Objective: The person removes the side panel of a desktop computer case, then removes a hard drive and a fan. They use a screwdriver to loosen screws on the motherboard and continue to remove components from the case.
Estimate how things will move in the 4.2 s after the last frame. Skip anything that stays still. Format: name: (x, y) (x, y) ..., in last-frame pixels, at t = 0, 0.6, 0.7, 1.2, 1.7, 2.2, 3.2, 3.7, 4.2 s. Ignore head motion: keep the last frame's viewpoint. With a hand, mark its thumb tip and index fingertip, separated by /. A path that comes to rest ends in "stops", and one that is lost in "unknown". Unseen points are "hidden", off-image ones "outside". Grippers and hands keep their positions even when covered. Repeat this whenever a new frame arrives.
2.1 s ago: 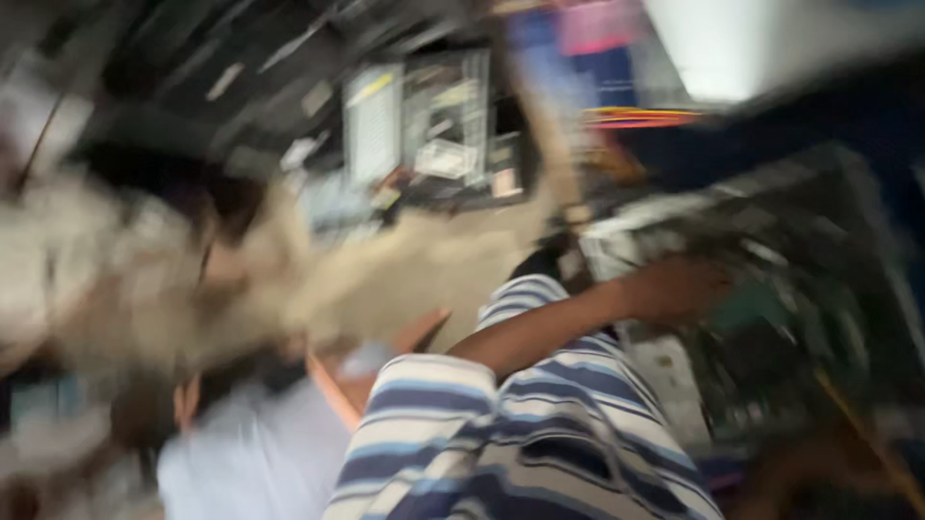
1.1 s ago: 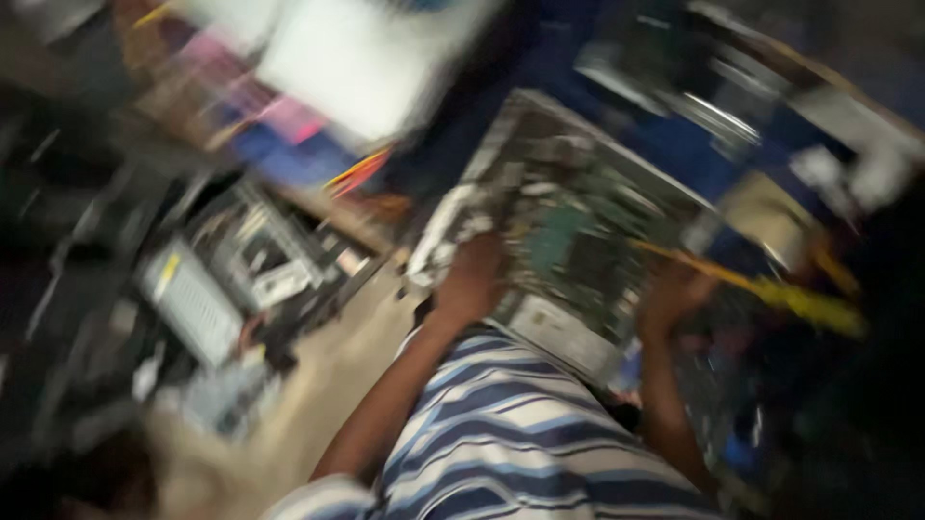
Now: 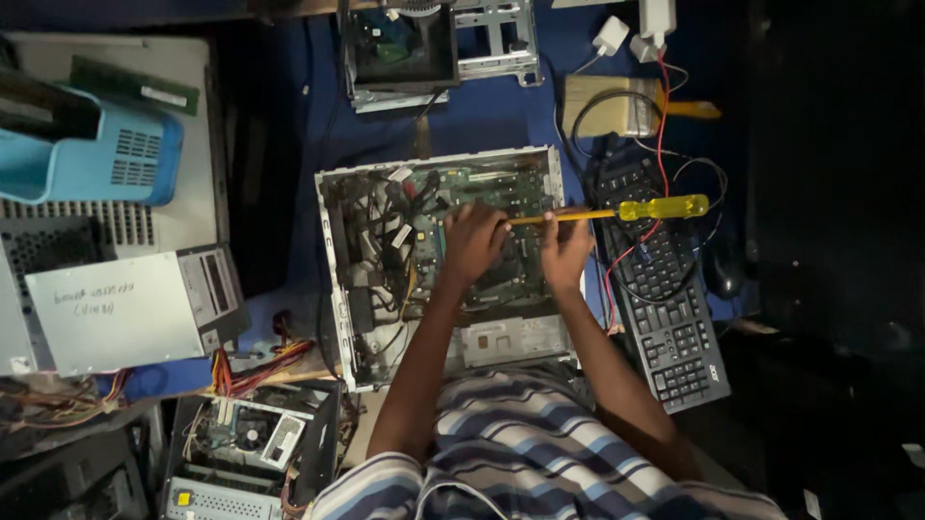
yellow-handled screwdriver: (596, 214) (598, 217) (613, 226) (608, 222) (608, 219) (618, 224) stops
left hand: (508, 227)/(502, 220) (507, 230)/(502, 219) (496, 233)/(486, 212) (481, 251)/(461, 227) (480, 243)/(469, 223) (502, 244)/(480, 227) (477, 225)/(474, 214) (477, 227)/(475, 214) (415, 136)/(422, 132)
right hand: (549, 215)/(556, 216) (551, 219)/(558, 219) (562, 217)/(565, 218) (559, 217)/(564, 220) (561, 215)/(564, 216) (569, 216)/(572, 214) (572, 214)/(574, 215) stops

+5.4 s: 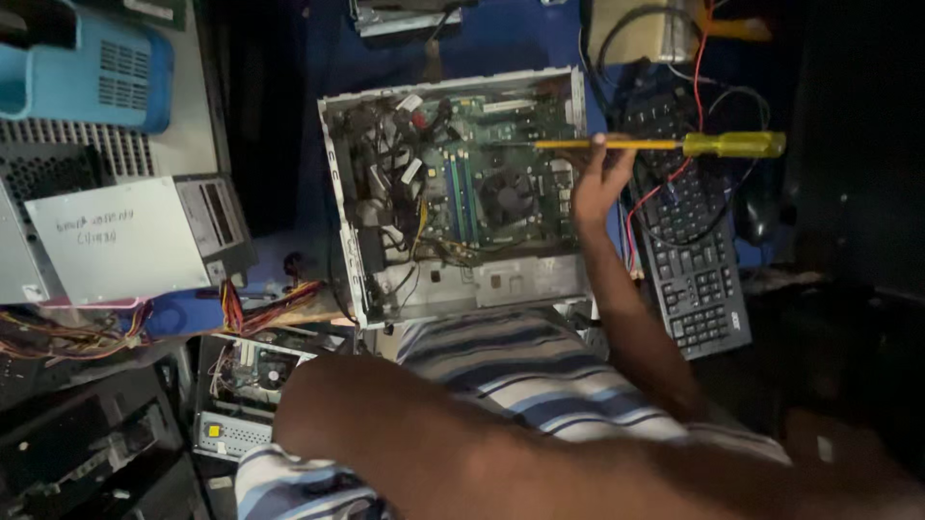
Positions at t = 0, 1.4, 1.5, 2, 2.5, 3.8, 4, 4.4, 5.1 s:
yellow-handled screwdriver: (650, 144) hidden hidden (794, 243) (685, 279) (602, 233) (602, 235) stops
left hand: outside/(755, 499) (349, 274)/(328, 250) (350, 275)/(326, 251) (347, 273)/(325, 251) (347, 274)/(324, 252) (377, 281)/(359, 261) (444, 274)/(448, 267) (439, 259)/(444, 241) (447, 262)/(445, 239)
right hand: (601, 140)/(602, 139) (585, 200)/(578, 185) (581, 205)/(583, 193) (744, 255)/(747, 252) (606, 267)/(615, 261) (551, 235)/(558, 229) stops

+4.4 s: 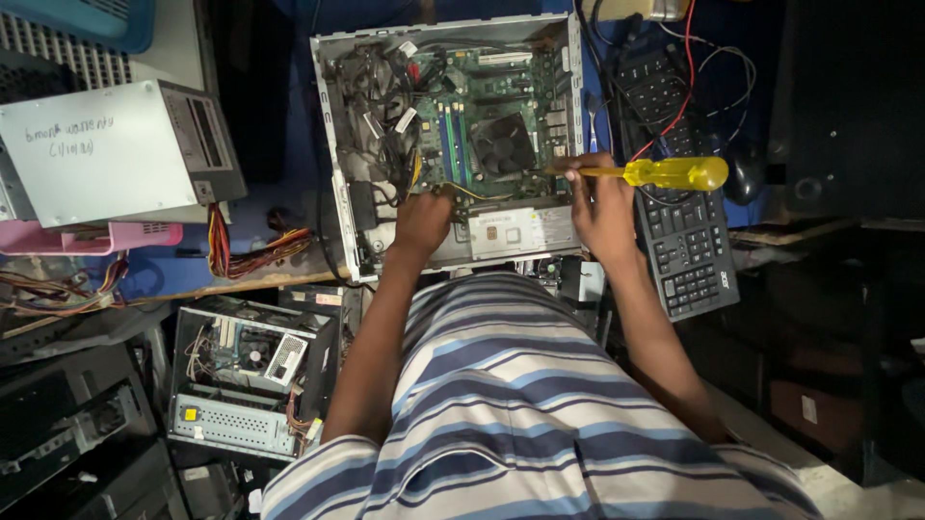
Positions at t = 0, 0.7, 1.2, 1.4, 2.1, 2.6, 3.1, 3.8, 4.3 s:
left hand: (441, 212)/(448, 193) (450, 217)/(448, 193) (447, 212)/(450, 209) (446, 162)/(450, 145) (445, 138)/(439, 105) (461, 180)/(463, 169) (460, 197)/(464, 194) (565, 172)/(569, 160) (561, 172)/(569, 172)
right hand: (573, 171)/(576, 166) (572, 166)/(576, 161) (575, 168)/(578, 163) (578, 170)/(582, 164) (581, 167)/(585, 161) (579, 171)/(583, 162) (575, 174)/(581, 164) (572, 169)/(576, 154) (700, 183)/(726, 127)

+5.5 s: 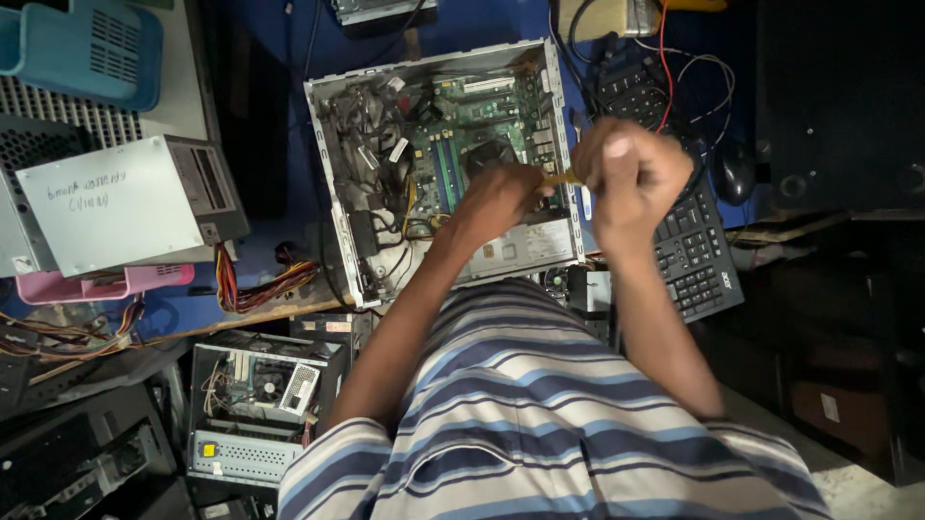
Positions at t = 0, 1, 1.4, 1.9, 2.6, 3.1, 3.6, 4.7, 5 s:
yellow-handled screwdriver: (568, 178) (568, 175) (566, 168) (570, 177) (555, 173) stops
right hand: (613, 139)/(598, 181) (658, 131)/(613, 180) (636, 122)/(626, 124) (660, 144)/(628, 182) (604, 121)/(592, 172) (586, 135)/(589, 137) (599, 118)/(586, 135) (572, 125)/(572, 158) (631, 118)/(622, 164)

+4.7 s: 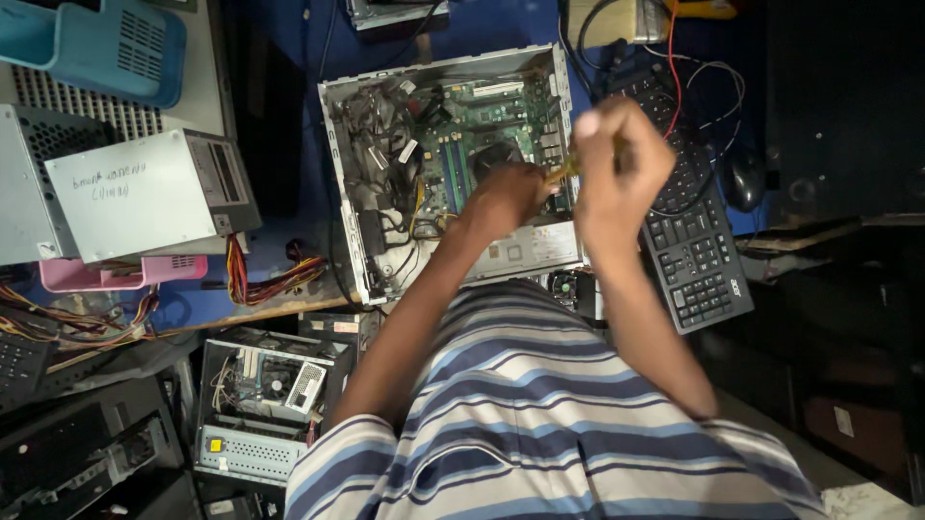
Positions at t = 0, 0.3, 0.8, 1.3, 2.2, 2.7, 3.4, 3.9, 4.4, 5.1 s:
yellow-handled screwdriver: (565, 170) (567, 170) (558, 165) (562, 168) (562, 150) (558, 162) (554, 174) (548, 158) (562, 163) (576, 168)
left hand: (552, 188)/(542, 190) (551, 189)/(540, 188) (551, 188)/(534, 196) (547, 189)/(535, 192) (539, 187)/(531, 189) (534, 184)/(534, 181) (546, 184)/(525, 196) (552, 188)/(546, 151) (571, 180)/(566, 171) (588, 182)/(577, 175)
right hand: (587, 121)/(586, 155) (645, 113)/(634, 160) (563, 128)/(590, 110) (616, 122)/(613, 148) (583, 131)/(580, 130) (602, 122)/(606, 158) (562, 119)/(566, 155) (565, 128)/(575, 164) (568, 121)/(576, 150) (619, 121)/(618, 165)

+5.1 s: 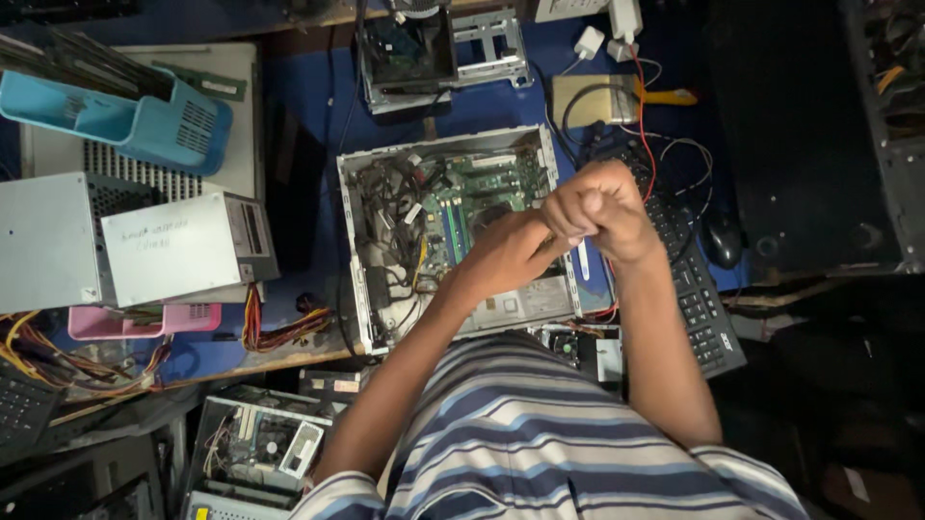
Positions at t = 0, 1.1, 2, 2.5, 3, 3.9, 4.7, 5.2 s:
left hand: (572, 243)/(563, 237) (557, 250)/(559, 234) (550, 247)/(562, 226) (564, 234)/(559, 229) stops
right hand: (591, 193)/(595, 229) (555, 237)/(560, 219) (551, 223)/(564, 214) (604, 195)/(591, 218) (574, 197)/(573, 220) (592, 187)/(584, 233) (566, 197)/(585, 231) (563, 203)/(586, 234)

